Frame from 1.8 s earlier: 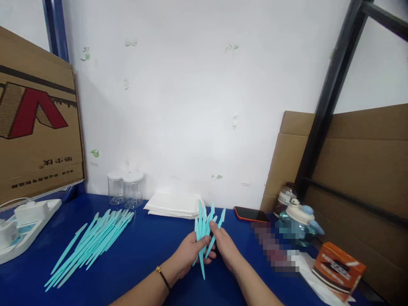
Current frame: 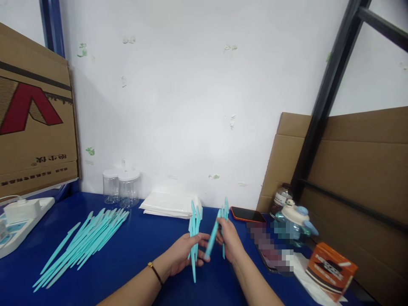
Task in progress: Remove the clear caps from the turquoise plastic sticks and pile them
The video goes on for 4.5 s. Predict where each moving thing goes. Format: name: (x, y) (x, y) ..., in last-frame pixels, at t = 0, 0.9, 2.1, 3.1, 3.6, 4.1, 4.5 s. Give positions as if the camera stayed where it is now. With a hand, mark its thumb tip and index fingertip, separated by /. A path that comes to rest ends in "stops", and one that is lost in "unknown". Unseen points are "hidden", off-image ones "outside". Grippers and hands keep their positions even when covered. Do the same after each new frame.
bunch of turquoise plastic sticks: (195, 238) (227, 230) (203, 246) (194, 244) (156, 231) (137, 241) (135, 244)
left hand: (204, 232)/(209, 238) (205, 231)/(210, 238) (199, 226)/(213, 235) (207, 239)/(205, 236) (167, 222)/(165, 222) (150, 235)/(141, 223) (146, 239)/(139, 231)
right hand: (217, 218)/(217, 224) (226, 210)/(224, 221) (191, 246)/(196, 246) (184, 247)/(185, 247) (187, 250)/(185, 238) (191, 246)/(189, 238) (190, 247)/(189, 239)

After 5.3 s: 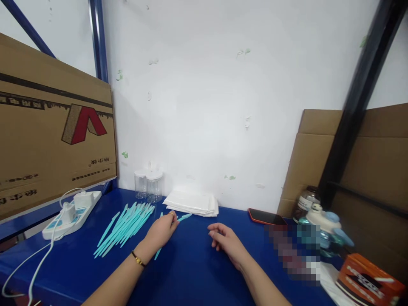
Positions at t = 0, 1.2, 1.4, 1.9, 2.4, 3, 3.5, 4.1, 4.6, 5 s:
turquoise plastic stick: (177, 221) (207, 246) (207, 245) (190, 239) stops
turquoise plastic stick: hidden hidden hidden hidden hidden (179, 230) (201, 249) (181, 241) stops
clear plastic cap: hidden (218, 224) (220, 223) (242, 234) (243, 237) stops
clear plastic cap: hidden hidden hidden hidden hidden hidden (214, 225) (250, 237) stops
left hand: (180, 222)/(177, 225) (216, 236)/(212, 238) (217, 239)/(213, 241) (196, 232)/(193, 232) (173, 231)/(168, 225) (189, 220)/(183, 224) (216, 238)/(208, 240) (192, 234)/(188, 233) (171, 222)/(167, 219) (176, 227)/(171, 226)
right hand: (212, 231)/(209, 228) (217, 222)/(219, 230) (224, 217)/(224, 223) (241, 234)/(242, 232) (238, 219)/(238, 224) (224, 221)/(223, 225) (214, 222)/(215, 229) (249, 234)/(249, 235) (246, 222)/(246, 224) (237, 223)/(236, 224)

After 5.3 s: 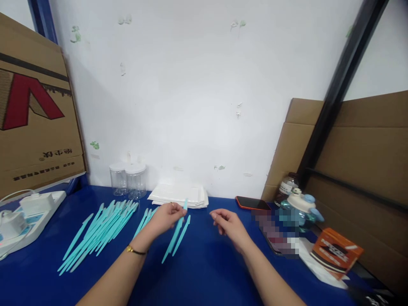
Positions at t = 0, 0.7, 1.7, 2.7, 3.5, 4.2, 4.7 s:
turquoise plastic stick: hidden hidden (153, 230) (185, 231) (165, 239) stops
turquoise plastic stick: hidden hidden hidden hidden (154, 223) (195, 235) (160, 228)
clear plastic cap: (186, 202) (246, 204) hidden hidden hidden hidden hidden
clear plastic cap: hidden hidden hidden (228, 208) (229, 227) stops
clear plastic cap: hidden hidden hidden hidden hidden (208, 213) (231, 217)
left hand: (187, 211)/(182, 218) (188, 218)/(183, 223) (159, 229)/(156, 227) (192, 222)/(188, 226) (156, 222)/(154, 219) (202, 225)/(201, 229) (168, 219)/(165, 223)
right hand: (214, 214)/(210, 215) (241, 204)/(245, 211) (231, 212)/(231, 215) (228, 205)/(229, 212) (227, 216)/(228, 220) (207, 214)/(205, 220) (231, 218)/(236, 223)

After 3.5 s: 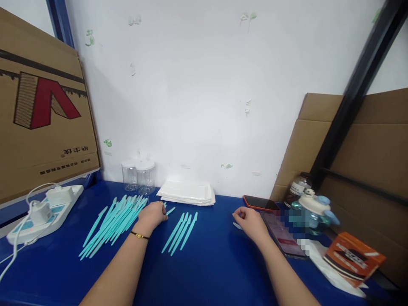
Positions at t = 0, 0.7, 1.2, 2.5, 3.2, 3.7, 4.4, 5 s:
turquoise plastic stick: (163, 218) (203, 231) (169, 223) (171, 235) (171, 235) (171, 235) (171, 235) hidden
turquoise plastic stick: hidden hidden hidden hidden (195, 231) (177, 226) hidden hidden
turquoise plastic stick: hidden hidden hidden hidden hidden hidden (154, 214) (197, 226)
clear plastic cap: hidden (216, 211) (238, 216) hidden hidden hidden hidden hidden
clear plastic cap: hidden hidden hidden hidden (211, 211) (229, 218) (225, 222) hidden
clear plastic cap: hidden hidden hidden hidden hidden hidden (164, 205) (212, 208)
left hand: (165, 217)/(163, 214) (210, 222)/(208, 226) (176, 215)/(174, 218) (161, 214)/(160, 214) (206, 224)/(204, 225) (183, 218)/(179, 222) (160, 213)/(158, 211) (205, 215)/(204, 218)
right hand: (235, 214)/(235, 218) (214, 211)/(213, 217) (238, 216)/(244, 221) (226, 206)/(224, 199) (212, 209)/(210, 216) (228, 217)/(231, 222) (229, 210)/(230, 217) (216, 207)/(213, 209)

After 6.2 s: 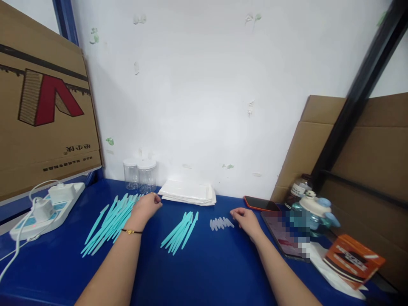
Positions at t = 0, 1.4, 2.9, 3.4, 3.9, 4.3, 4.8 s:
turquoise plastic stick: hidden (143, 219) hidden hidden (204, 234) (193, 222) hidden
clear plastic cap: hidden (151, 205) hidden hidden (215, 216) (245, 210) (244, 222)
left hand: (161, 205)/(160, 204) (192, 205)/(187, 208) (154, 211)/(152, 209) unknown
right hand: (232, 211)/(231, 214) (231, 219)/(234, 219) (226, 208)/(225, 213) (227, 208)/(225, 212) (216, 212)/(212, 214) (242, 205)/(242, 210) (245, 214)/(243, 213)

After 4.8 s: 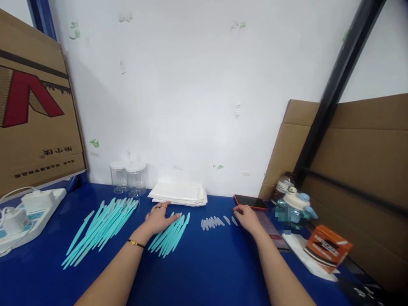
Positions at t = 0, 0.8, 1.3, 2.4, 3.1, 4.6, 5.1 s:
turquoise plastic stick: hidden hidden (187, 231) (197, 222) (231, 230) (237, 242) (237, 242)
clear plastic cap: (234, 221) (225, 220) hidden hidden hidden hidden hidden
clear plastic cap: hidden hidden (226, 218) (211, 217) (234, 211) hidden hidden
clear plastic cap: hidden hidden hidden hidden hidden (217, 223) (214, 215)
left hand: (178, 216)/(170, 206) (190, 230)/(187, 225) (189, 229)/(186, 228) (199, 222)/(198, 225) (187, 212)/(184, 212) (189, 225)/(188, 224) (192, 221)/(192, 223)
right hand: (235, 213)/(233, 213) (229, 221)/(223, 219) (232, 220)/(226, 218) (212, 216)/(211, 210) (230, 204)/(228, 204) (219, 223)/(217, 221) (216, 211)/(216, 214)

